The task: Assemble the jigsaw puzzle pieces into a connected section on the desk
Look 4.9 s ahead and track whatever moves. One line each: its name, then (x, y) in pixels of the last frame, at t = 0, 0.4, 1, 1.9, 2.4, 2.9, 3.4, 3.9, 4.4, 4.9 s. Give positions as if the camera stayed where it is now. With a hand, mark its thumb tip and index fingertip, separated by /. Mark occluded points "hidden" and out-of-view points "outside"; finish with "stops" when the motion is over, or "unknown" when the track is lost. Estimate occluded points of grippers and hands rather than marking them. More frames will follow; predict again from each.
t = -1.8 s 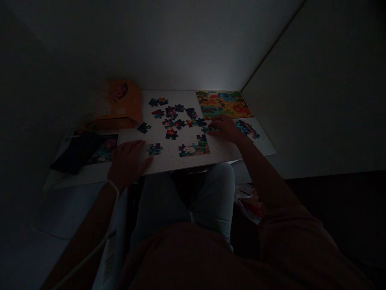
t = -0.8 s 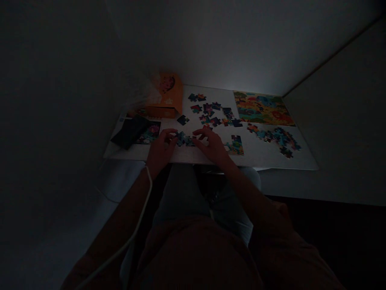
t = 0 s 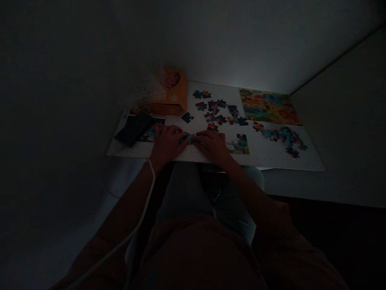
orange and green puzzle piece: (232, 121) (232, 121) (232, 121) (232, 121) (232, 121) (232, 121) (232, 121) (231, 118) (231, 125) (206, 143)
left hand: (187, 141)/(188, 135) (187, 140)/(187, 134) (185, 138)/(188, 132) (200, 147)/(205, 141) (194, 146)/(196, 139) (196, 163)/(201, 147) (196, 162)/(199, 149) (197, 161)/(199, 150) (197, 160)/(197, 147) (197, 162)/(201, 146)
right hand: (196, 143)/(191, 139) (196, 142)/(192, 139) (196, 143)/(191, 139) (194, 164)/(187, 161) (234, 149)/(229, 151) (248, 142)/(244, 136) (248, 142)/(245, 137) (230, 123)/(228, 117) (226, 123)/(228, 119) (205, 140)/(207, 137)

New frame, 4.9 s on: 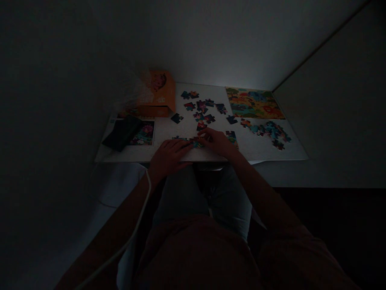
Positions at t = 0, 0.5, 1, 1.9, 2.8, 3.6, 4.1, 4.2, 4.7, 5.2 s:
pink and teal puzzle piece: (199, 117) (199, 117) (199, 117) (199, 117) (199, 117) (200, 115) (202, 105) (209, 108) (207, 139) (206, 142)
left hand: (189, 161)/(192, 146) (189, 162)/(194, 147) (189, 163)/(195, 148) (189, 162)/(195, 143) (190, 161)/(193, 145) (190, 161)/(192, 145) (189, 162)/(192, 145) (189, 161)/(191, 145) (189, 161)/(191, 143) (199, 161)/(201, 142)
right hand: (196, 140)/(198, 137) (198, 141)/(196, 138) (199, 143)/(197, 137) (198, 159)/(189, 145) (196, 143)/(192, 135) (198, 121)/(197, 115) (206, 103)/(211, 100) (212, 105)/(216, 103) (207, 137)/(214, 138) (208, 141)/(210, 138)

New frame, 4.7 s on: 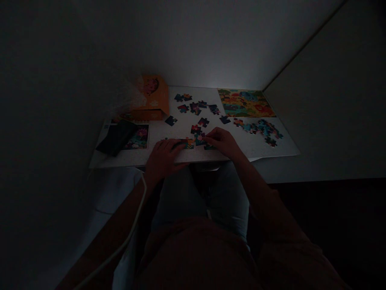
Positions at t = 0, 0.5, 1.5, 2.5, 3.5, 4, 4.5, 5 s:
bright red puzzle piece: (196, 130) (196, 130) (196, 130) (196, 130) (196, 130) (191, 128) (172, 135) (170, 136)
left hand: (185, 162)/(186, 144) (195, 162)/(195, 143) (194, 162)/(195, 145) (193, 161)/(194, 145) (170, 144)/(170, 136) (162, 138)/(166, 135) (165, 141)/(167, 137) (165, 141)/(166, 138)
right hand: (201, 138)/(208, 138) (203, 142)/(204, 139) (209, 152)/(202, 144) (208, 152)/(201, 144) (205, 136)/(203, 129) (192, 134)/(192, 128) (174, 140)/(173, 134) (178, 146)/(171, 142)

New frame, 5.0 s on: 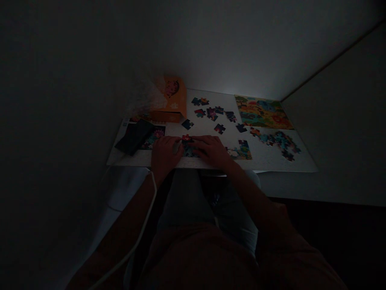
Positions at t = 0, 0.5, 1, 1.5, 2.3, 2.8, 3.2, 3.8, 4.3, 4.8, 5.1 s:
bright red puzzle piece: (187, 139) (187, 139) (188, 138) (205, 128) (205, 128) (205, 128) (205, 128) (205, 128) (201, 129) (193, 134) (194, 135)
maroon and teal puzzle piece: (200, 113) (200, 113) (200, 113) (200, 113) (199, 117) (186, 140) (187, 141) (193, 145) stops
left hand: (181, 144)/(181, 140) (182, 146)/(185, 143) (186, 148)/(184, 141) (184, 147)/(182, 141) (183, 146)/(183, 140) (179, 144)/(180, 139) (184, 149)/(189, 146) (188, 154)/(191, 150) (191, 158)/(195, 149) (197, 160)/(195, 140) (197, 160)/(195, 139)
right hand: (193, 150)/(186, 145) (192, 153)/(184, 145) (191, 152)/(185, 143) (204, 121)/(207, 117) (197, 120)/(201, 113) (189, 145)/(185, 139) (191, 157)/(185, 146) (205, 136)/(204, 124) (201, 133)/(202, 129) (198, 139)/(193, 133) (198, 149)/(192, 139)

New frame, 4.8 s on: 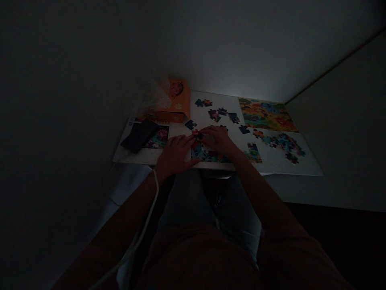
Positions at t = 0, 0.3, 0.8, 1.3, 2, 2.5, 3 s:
dark blue corner puzzle piece: (191, 125) (191, 125) (190, 124) (201, 111) stops
dark purple and red puzzle piece: (223, 128) (223, 128) (223, 128) (218, 127) (211, 126) (196, 127) (197, 126)
left hand: (199, 160)/(198, 140) (199, 160)/(197, 139) (199, 160)/(195, 140) (199, 161)/(195, 139) (199, 160)/(193, 139) (196, 142)/(192, 130) (200, 146)/(194, 130)
right hand: (200, 139)/(196, 133) (200, 149)/(194, 140) (191, 134)/(189, 127) (209, 122)/(212, 114) (209, 130)/(212, 126) (198, 134)/(195, 127) (197, 139)/(195, 131)

